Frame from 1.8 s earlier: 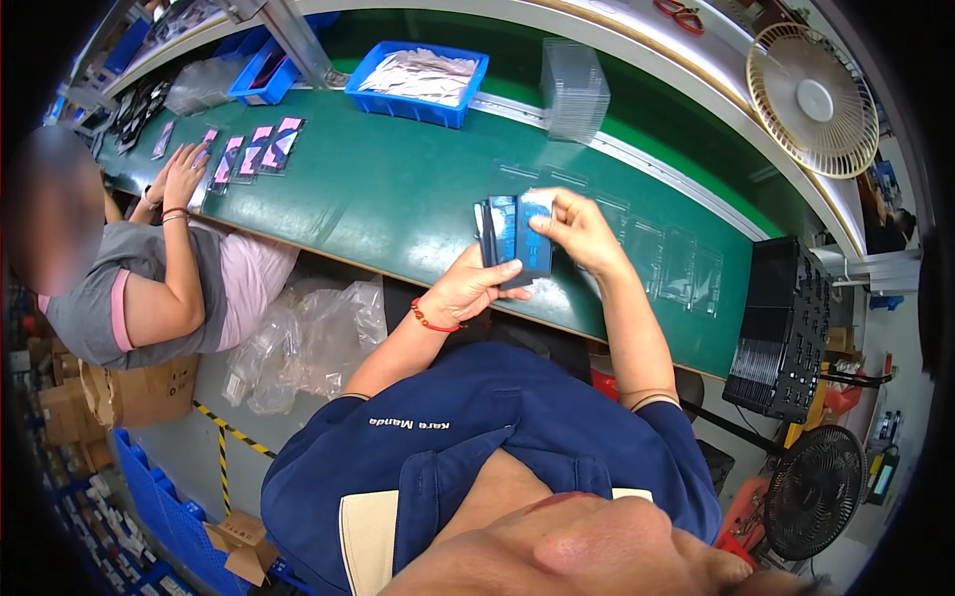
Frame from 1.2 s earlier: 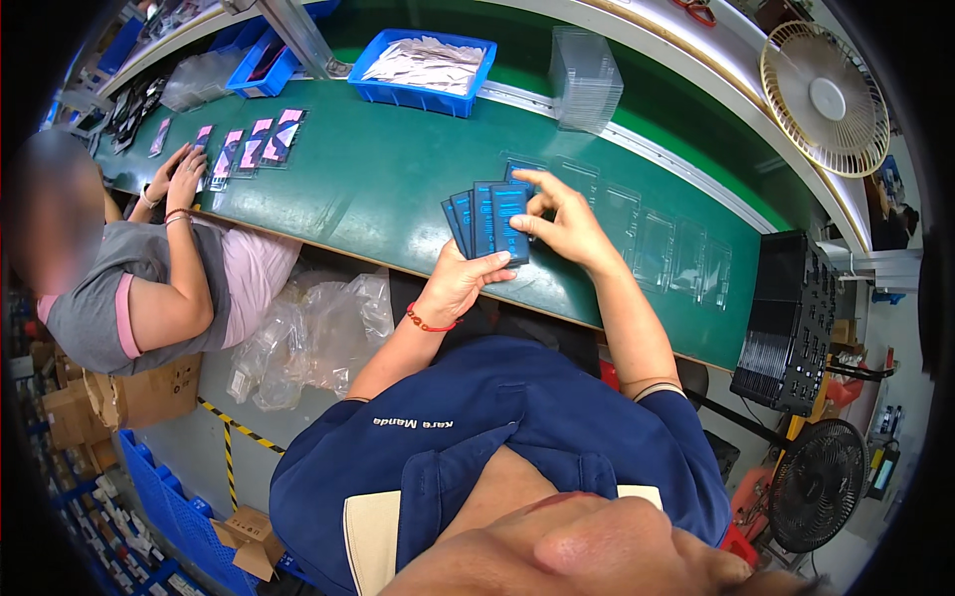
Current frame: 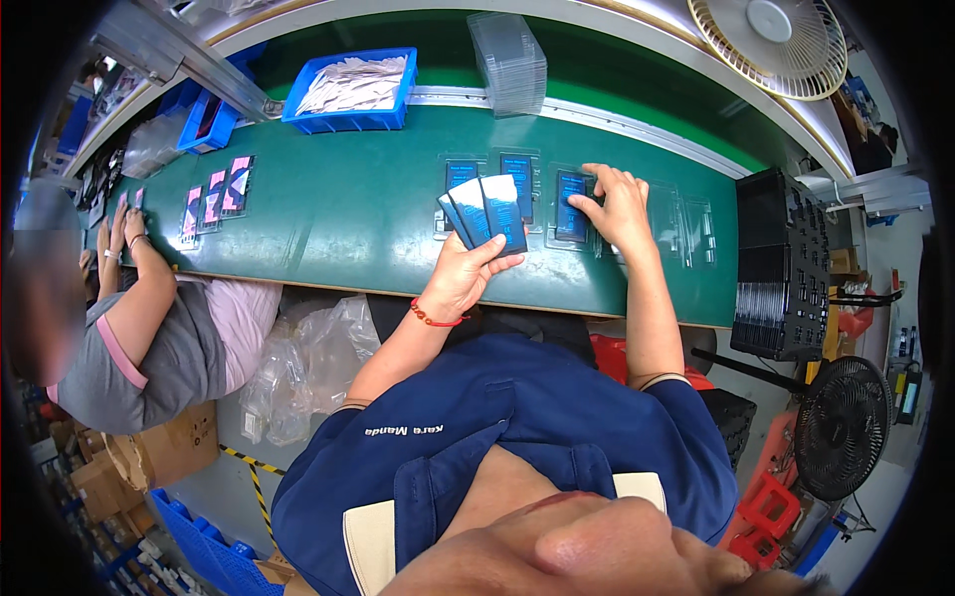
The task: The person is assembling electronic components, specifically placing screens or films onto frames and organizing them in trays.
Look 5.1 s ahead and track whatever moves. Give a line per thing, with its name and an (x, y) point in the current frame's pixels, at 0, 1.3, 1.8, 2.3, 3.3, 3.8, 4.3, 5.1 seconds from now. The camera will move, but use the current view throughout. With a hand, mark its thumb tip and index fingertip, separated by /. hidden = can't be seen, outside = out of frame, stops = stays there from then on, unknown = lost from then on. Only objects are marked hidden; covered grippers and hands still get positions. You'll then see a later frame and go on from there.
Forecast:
black and blue phone battery: (570, 206) (530, 201) stops
black and blue phone battery: (504, 215) (579, 221) stops
black and blue phone battery: (472, 213) (643, 221) (624, 211) stops
black and blue phone battery: (452, 218) (537, 209) (711, 228) (664, 231) (654, 222) (655, 220) (654, 228) (654, 228)
white paper triangle: hidden hidden hidden hidden hidden hidden (373, 123) (393, 198)
left hand: (503, 236)/(505, 210) (568, 234)/(555, 198) (616, 270)/(629, 224) (473, 150)/(466, 118) (313, 72)/(309, 69) (313, 71)/(310, 67) (370, 131)/(361, 117) (396, 199)/(388, 182)
right hand: (579, 197)/(587, 165) (663, 216)/(685, 211) (710, 227)/(715, 223) (666, 230)/(683, 220) (659, 223)/(675, 212) (659, 222)/(676, 210) (467, 167)/(478, 149) (407, 198)/(413, 188)

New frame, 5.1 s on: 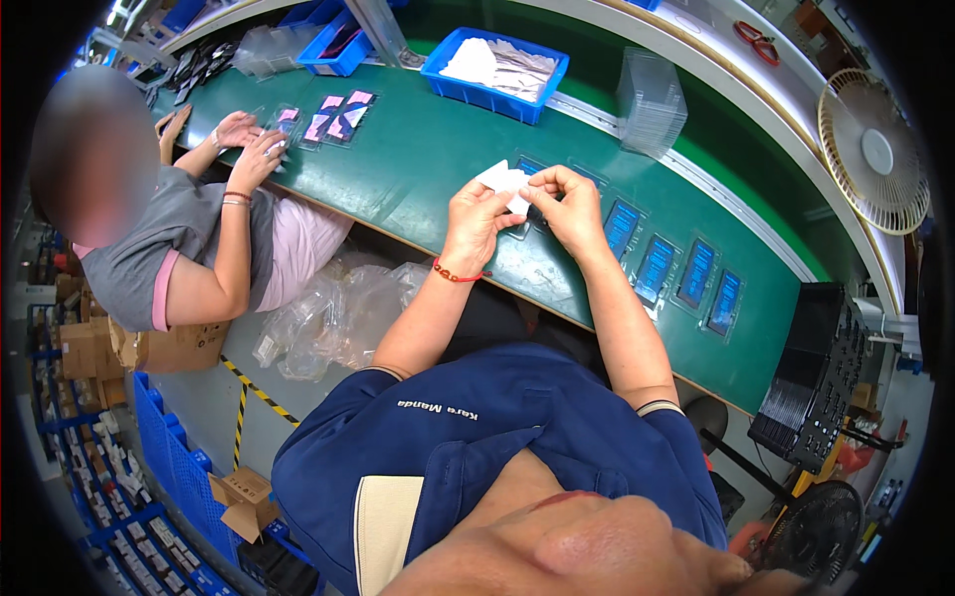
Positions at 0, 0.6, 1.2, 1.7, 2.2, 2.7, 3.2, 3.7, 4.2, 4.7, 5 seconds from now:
black and blue phone battery: (527, 170) (527, 170) (527, 170) (527, 170) (527, 170) (527, 170) (527, 170) (496, 187) (417, 147) (394, 128) (385, 127)
black and blue phone battery: (578, 203) (578, 203) (578, 203) (578, 203) (578, 203) (578, 203) (578, 203) (555, 194) (470, 150) (442, 131) (425, 134)
black and blue phone battery: (618, 232) (618, 232) (618, 232) (618, 232) (618, 232) (618, 232) (597, 224) (590, 225) (507, 176) (480, 154) (476, 154)
black and blue phone battery: (654, 270) (654, 270) (654, 270) (654, 270) (654, 270) (654, 270) (640, 268) (641, 244) (550, 196) (523, 175) (515, 175)
black and blue phone battery: (695, 273) (695, 273) (695, 273) (695, 273) (695, 273) (695, 273) (686, 271) (678, 266) (597, 215) (571, 193) (573, 188)
black and blue phone battery: (724, 302) (724, 302) (724, 302) (724, 302) (724, 302) (724, 302) (725, 290) (719, 283) (642, 232) (614, 208) (614, 203)
clear plastic tray: (522, 197) (522, 197) (522, 197) (522, 197) (522, 197) (522, 197) (522, 197) (495, 192) (414, 150) (391, 131) (382, 131)
clear plastic tray: (575, 207) (575, 207) (575, 207) (575, 207) (575, 207) (575, 207) (575, 207) (550, 196) (470, 153) (443, 134) (427, 137)
clear plastic tray: (618, 235) (618, 235) (618, 235) (618, 235) (618, 235) (618, 235) (599, 227) (591, 230) (506, 179) (478, 158) (473, 158)
clear plastic tray: (652, 274) (652, 274) (652, 274) (652, 274) (652, 274) (652, 274) (639, 272) (640, 248) (549, 200) (521, 179) (513, 179)
clear plastic tray: (694, 276) (694, 276) (694, 276) (694, 276) (694, 276) (694, 276) (685, 274) (677, 268) (596, 219) (569, 196) (572, 192)
clear plastic tray: (722, 305) (722, 305) (722, 305) (722, 305) (722, 305) (722, 305) (726, 292) (720, 286) (643, 235) (613, 209) (613, 205)
white paper triangle: hidden (516, 187) (520, 190) (520, 190) (520, 190) (520, 190) (520, 190) (505, 186) (411, 150) (387, 132) (379, 130)
white paper triangle: hidden hidden (577, 205) (576, 208) (576, 208) (576, 208) (576, 208) (571, 205) (468, 155) (438, 138) (422, 140)
white paper triangle: hidden hidden hidden hidden (612, 239) (612, 239) (606, 237) (600, 236) (505, 183) (476, 160) (464, 161)
white paper triangle: hidden hidden hidden hidden hidden (637, 263) (638, 261) (638, 246) (545, 197) (516, 176) (510, 176)
white paper triangle: hidden hidden hidden hidden (696, 272) (696, 272) (692, 270) (684, 265) (596, 213) (567, 188) (568, 187)
white paper triangle: (509, 186) (557, 201) (607, 228) (633, 253) (642, 265) (727, 306) (728, 300) hidden hidden hidden hidden
left hand: (512, 188)/(507, 170) (560, 207)/(556, 188) (602, 235)/(603, 224) (624, 253)/(621, 252) (634, 271)/(632, 270) (534, 78)/(535, 69) (631, 325)/(665, 269) (594, 241)/(565, 184) (493, 181)/(462, 138) (465, 159)/(439, 120) (457, 146)/(423, 116)
right hand: (522, 191)/(530, 184) (578, 212)/(587, 201) (616, 247)/(627, 232) (643, 262)/(651, 250) (641, 266)/(649, 257) (725, 305)/(739, 300) (673, 336)/(704, 283) (669, 322)/(692, 279) (590, 268)/(608, 225) (566, 241)/(579, 201) (566, 240)/(578, 198)

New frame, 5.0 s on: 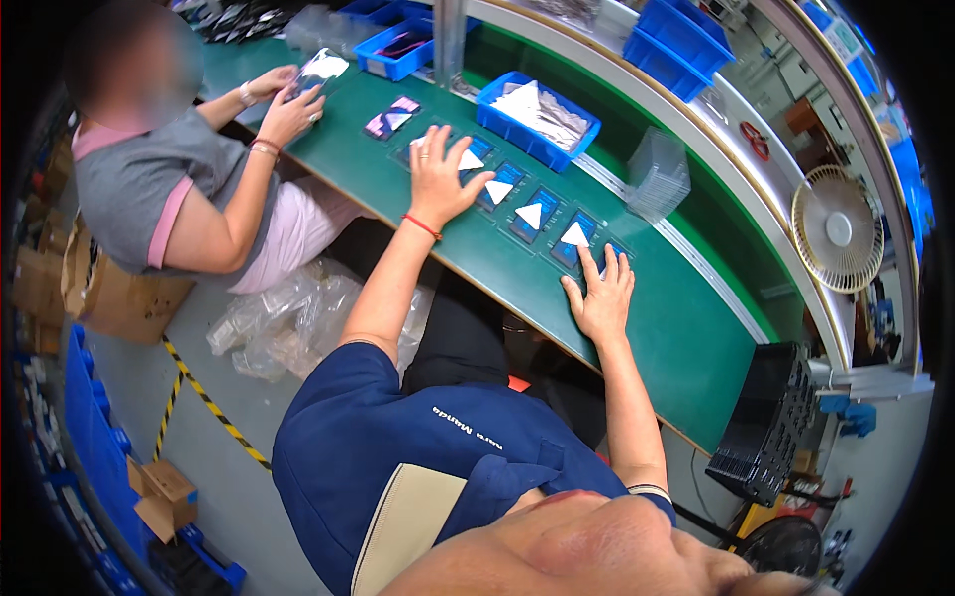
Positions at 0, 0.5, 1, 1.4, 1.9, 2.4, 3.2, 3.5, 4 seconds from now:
black and blue phone battery: (498, 188) (492, 175) (484, 170) stops
black and blue phone battery: (534, 215) (532, 202) (522, 199) stops
black and blue phone battery: (575, 238) (561, 225) (554, 217) stops
black and blue phone battery: (613, 256) (601, 242) (586, 249) stops
clear plastic tray: (497, 191) (491, 178) (483, 173) stops
clear plastic tray: (533, 218) (531, 205) (520, 202) stops
clear plastic tray: (573, 241) (560, 228) (553, 219) stops
clear plastic tray: (613, 258) (601, 243) (585, 252) stops
white paper triangle: (497, 191) (491, 183) (484, 175) stops
white paper triangle: (530, 215) (525, 208) (514, 199) stops
white paper triangle: (575, 235) (559, 220) (552, 217) stops
black molded battery tray: (783, 425) (783, 425) (783, 425) (784, 429) (770, 513) (642, 556) (726, 504) stops
small stack of clear plastic trays: hidden hidden hidden hidden hidden hidden hidden (667, 164) (701, 210)
left hand: (490, 176)/(467, 140) (541, 226)/(528, 191) (563, 249)/(565, 230) (639, 351)/(646, 341) (628, 339)/(632, 332) (625, 341)/(628, 337) (628, 348)/(628, 344) (631, 340)/(629, 336) (634, 336)/(634, 332)
right hand: (566, 281)/(584, 247) (553, 263)/(579, 227) (619, 276)/(658, 250) (753, 429)/(767, 424) (740, 511)/(756, 514) (652, 524)/(649, 531) (730, 358)/(741, 354) (648, 190)/(696, 176) (691, 232)/(721, 223)

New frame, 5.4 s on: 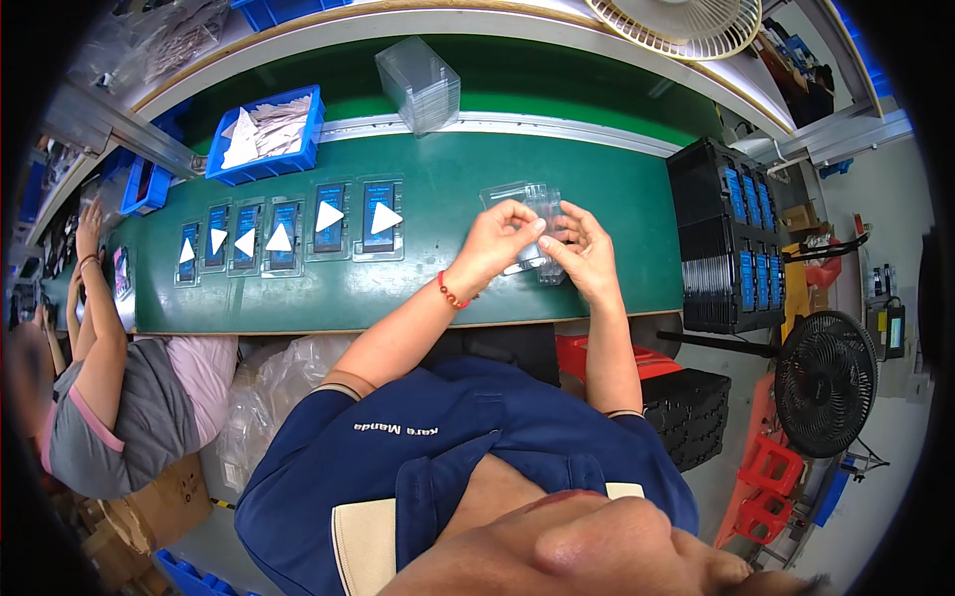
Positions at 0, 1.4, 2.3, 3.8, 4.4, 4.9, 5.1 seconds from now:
small stack of clear plastic trays: (543, 231) (498, 216) (411, 74) hidden hidden hidden hidden
black and blue phone battery: hidden hidden hidden hidden (781, 284) (771, 269) (774, 264)
left hand: (537, 222)/(528, 215) (473, 216)/(473, 210) (451, 232)/(447, 212) (397, 222)/(386, 219) (463, 267)/(446, 216) (445, 248)/(438, 225) (441, 245)/(436, 227)
right hand: (541, 242)/(563, 204) (486, 234)/(512, 192) (413, 96)/(446, 71) (573, 285)/(606, 210) (718, 249)/(739, 237) (771, 255)/(780, 265) (770, 255)/(779, 265)

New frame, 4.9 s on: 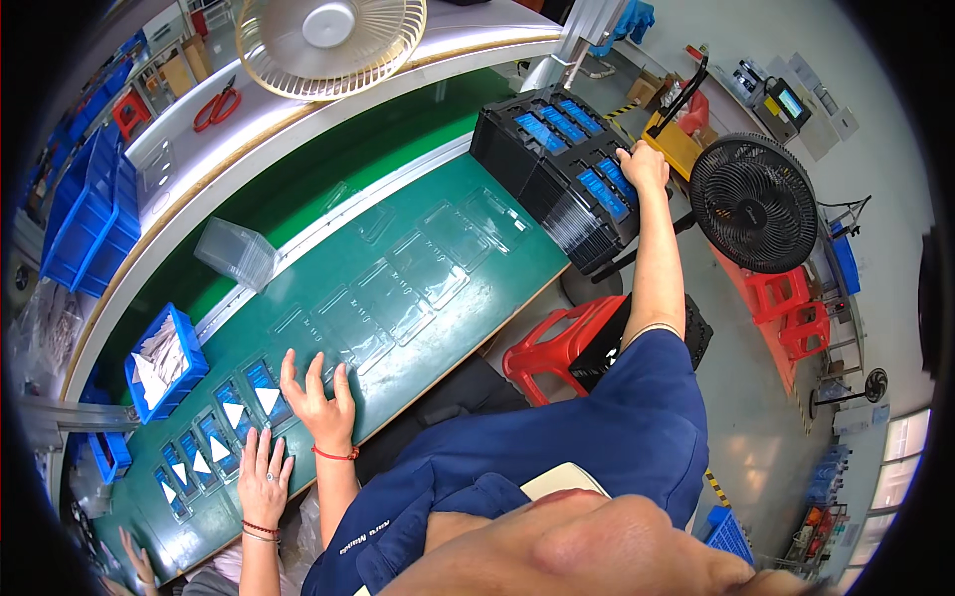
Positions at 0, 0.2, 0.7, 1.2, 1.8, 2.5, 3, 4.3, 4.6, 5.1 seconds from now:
black and blue phone battery: hidden hidden hidden hidden hidden hidden hidden (295, 356) (290, 371) (280, 370)
black and blue phone battery: hidden hidden hidden hidden hidden hidden hidden (261, 454) (260, 447) (318, 359)
black and blue phone battery: (628, 161) (627, 154) (613, 168) (593, 174) (572, 110) (552, 111) (527, 115) (300, 420) (292, 423) (296, 402)
left hand: (338, 369)/(318, 356) (333, 368)/(318, 359) (327, 370)/(320, 362) (325, 370)/(321, 365) (324, 373)/(319, 368) (322, 370)/(318, 365) (322, 371)/(318, 366) (326, 413)/(306, 383) (329, 411)/(307, 385) (337, 391)/(323, 364)
right hand: (619, 150)/(635, 151) (619, 150)/(635, 150) (598, 164)/(624, 163) (574, 181)/(609, 169) (562, 114)/(588, 104) (541, 120)/(566, 103) (515, 130)/(542, 113) (305, 330)/(293, 308) (309, 342)/(301, 312) (364, 323)/(345, 289)

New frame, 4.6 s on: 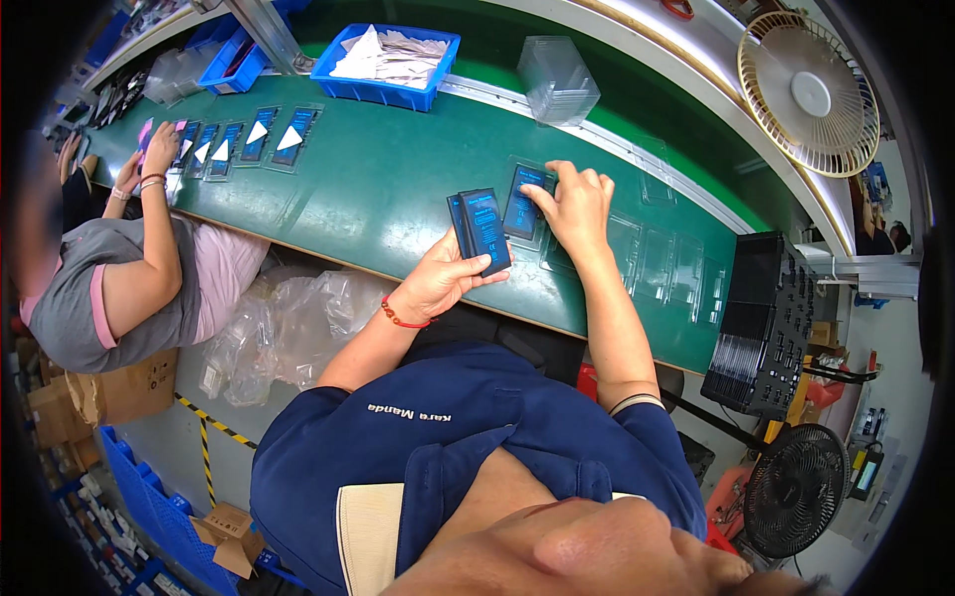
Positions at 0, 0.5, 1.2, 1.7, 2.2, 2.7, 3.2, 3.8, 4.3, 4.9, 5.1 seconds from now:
black and blue phone battery: (524, 203) (548, 200) stops
black and blue phone battery: (485, 231) (586, 234) (616, 232) stops
black and blue phone battery: hidden (547, 234) (635, 258) (671, 263) stops
black and blue phone battery: hidden hidden (568, 239) (667, 260) stops
black and blue phone battery: hidden hidden (525, 231) (566, 241) (613, 261) (674, 267) (635, 244) stops
black and blue phone battery: (463, 231) (490, 224) (519, 224) (546, 231) (587, 250) (574, 237) (727, 285) (682, 272) (645, 252) stops
bunch of white paper triangles: hidden hidden hidden hidden hidden hidden hidden (364, 57) (364, 57) (363, 45) (395, 47)
left hand: (489, 256)/(492, 218) (516, 254)/(526, 224) (548, 259)/(553, 222) (570, 270)/(573, 234) (599, 279)/(600, 241) (587, 267)/(587, 232) (611, 284)/(621, 244) (560, 262)/(562, 213) (449, 128)/(436, 100) (366, 52)/(369, 52) (397, 55)/(400, 49)
right hand: (527, 195)/(548, 172) (574, 237)/(590, 201) (611, 255)/(635, 222) (652, 263)/(676, 231) (622, 261)/(631, 245) (677, 267)/(703, 259) (723, 282)/(731, 278) (675, 275)/(693, 264) (631, 251)/(662, 244) (630, 250)/(662, 242) (630, 234)/(659, 220)

